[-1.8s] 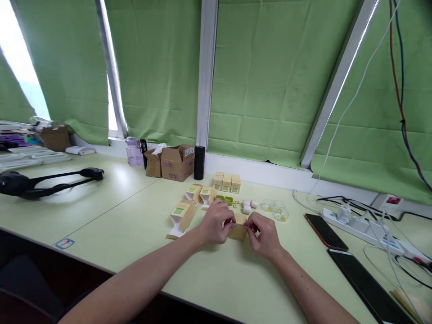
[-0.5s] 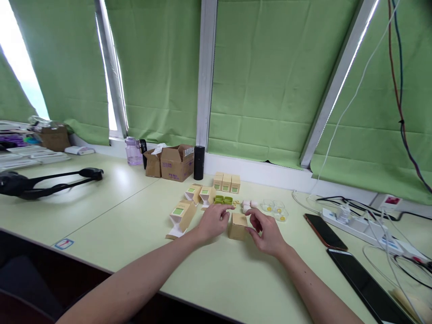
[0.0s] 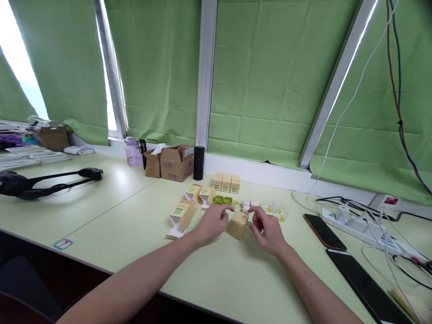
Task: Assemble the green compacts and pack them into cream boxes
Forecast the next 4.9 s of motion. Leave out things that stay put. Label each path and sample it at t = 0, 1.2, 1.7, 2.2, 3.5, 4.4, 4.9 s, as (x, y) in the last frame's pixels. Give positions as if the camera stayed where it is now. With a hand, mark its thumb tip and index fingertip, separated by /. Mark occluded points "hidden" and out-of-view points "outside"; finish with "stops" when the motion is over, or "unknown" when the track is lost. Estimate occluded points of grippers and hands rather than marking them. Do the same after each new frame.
cream cardboard box with green label: (237, 226) (238, 223) (242, 224) (249, 186) (247, 184) stops
left hand: (225, 215)/(234, 213) (230, 212)/(234, 207) (237, 228)/(250, 212) (244, 187)/(254, 176) (257, 203)/(256, 193) (259, 198)/(253, 182) (260, 187)/(259, 179)
right hand: (250, 225)/(248, 215) (253, 228)/(250, 228) stops

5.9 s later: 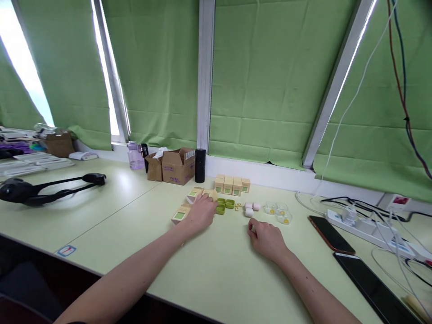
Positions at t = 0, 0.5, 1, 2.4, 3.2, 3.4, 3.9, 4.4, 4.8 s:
green compact shell: (220, 210) (222, 210) (222, 210) (244, 214) (244, 213) (244, 213) (243, 214) (245, 215) (246, 218)
left hand: (215, 210)/(216, 213) (213, 213)/(216, 216) (212, 213)/(217, 216) (236, 217)/(242, 209) (239, 216)/(240, 207) (238, 214)/(239, 208) (238, 212)/(238, 213) (235, 213)/(238, 215) (235, 219)/(242, 209)
right hand: (254, 232)/(252, 231) (252, 232)/(252, 232) (249, 229)/(247, 223) (251, 223)/(252, 207) (250, 222)/(251, 206) (250, 222)/(250, 205) (248, 223)/(246, 207) (246, 223)/(246, 209) (245, 223)/(246, 212)

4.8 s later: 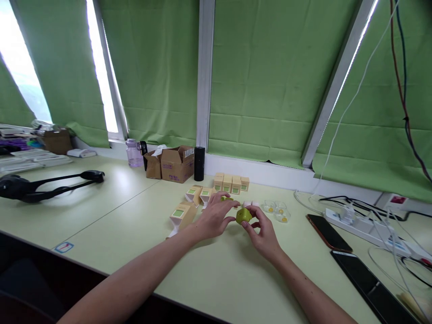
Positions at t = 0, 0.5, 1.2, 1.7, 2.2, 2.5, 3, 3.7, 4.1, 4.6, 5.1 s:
green compact shell: (244, 216) (242, 216) (232, 201) (230, 199) (231, 200) (233, 203) (236, 208) (238, 210) (238, 211) (239, 212) (241, 215)
left hand: (233, 217)/(240, 207) (235, 218)/(247, 211) (234, 209)/(234, 193) (232, 208)/(227, 193) (234, 210)/(228, 194) (235, 212)/(230, 196) (236, 216)/(234, 201) (238, 219)/(236, 204) (239, 220)/(237, 204) (239, 221)/(238, 204) (241, 224)/(242, 208)
right hand: (243, 221)/(244, 210) (242, 220)/(242, 211) (246, 221)/(240, 217) (242, 217)/(237, 216) (243, 219)/(238, 220) (242, 227)/(236, 229) (252, 210)/(249, 212) (257, 207)/(255, 214) (252, 212)/(253, 209) (249, 216)/(250, 211) (250, 219)/(245, 215)

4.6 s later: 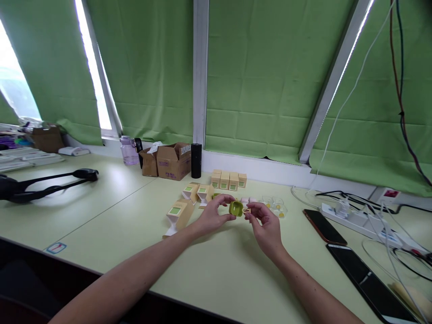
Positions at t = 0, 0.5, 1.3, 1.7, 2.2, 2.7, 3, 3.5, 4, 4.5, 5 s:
small yellow plastic loop: (246, 212) (244, 212) hidden hidden hidden (238, 213) stops
left hand: (236, 217)/(235, 201) (238, 221)/(239, 204) (241, 228)/(243, 210) (241, 228)/(242, 210) (241, 230)/(243, 211) (238, 221)/(238, 205) (240, 226)/(239, 206) (234, 212)/(235, 214) stops
right hand: (246, 213)/(247, 208) (247, 215)/(242, 211) (245, 215)/(242, 217) (245, 215)/(241, 217) (244, 215)/(241, 219) (246, 222)/(239, 206) (245, 222)/(238, 204) (247, 220)/(241, 203) (247, 220)/(242, 206) stops

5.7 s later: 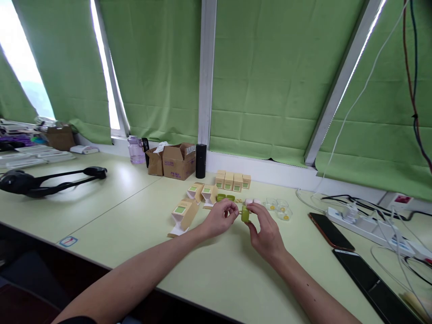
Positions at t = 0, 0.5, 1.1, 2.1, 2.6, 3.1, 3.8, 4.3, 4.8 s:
left hand: (238, 212)/(236, 215) (238, 212)/(236, 215) (234, 205)/(233, 211) (242, 219)/(246, 204) (241, 218)/(245, 204) (242, 218)/(245, 204) (242, 218)/(245, 203) (242, 212)/(244, 206) (239, 208)/(238, 219)

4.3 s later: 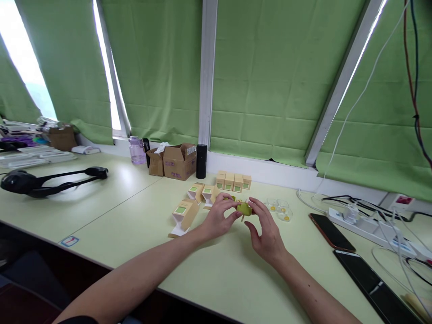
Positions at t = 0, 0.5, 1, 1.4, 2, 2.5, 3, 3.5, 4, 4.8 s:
green compact shell: (244, 209) (243, 211) (245, 212) (243, 218) (237, 194) (234, 201) (234, 202) (234, 200) (235, 201) (237, 206)
left hand: (243, 213)/(244, 207) (240, 208)/(238, 220) (234, 215)/(241, 202) (234, 221)/(251, 214) (241, 202)/(237, 186) (239, 211)/(234, 195) (238, 211)/(235, 195) (239, 206)/(236, 194) (236, 203)/(238, 193) (239, 206)/(239, 200)
right hand: (251, 221)/(249, 203) (252, 221)/(245, 206) (248, 219)/(247, 206) (245, 221)/(243, 209) (260, 213)/(256, 204) (253, 212)/(250, 206) (251, 206)/(252, 203) (258, 205)/(251, 203) (253, 211)/(252, 204) (248, 209)/(247, 203)

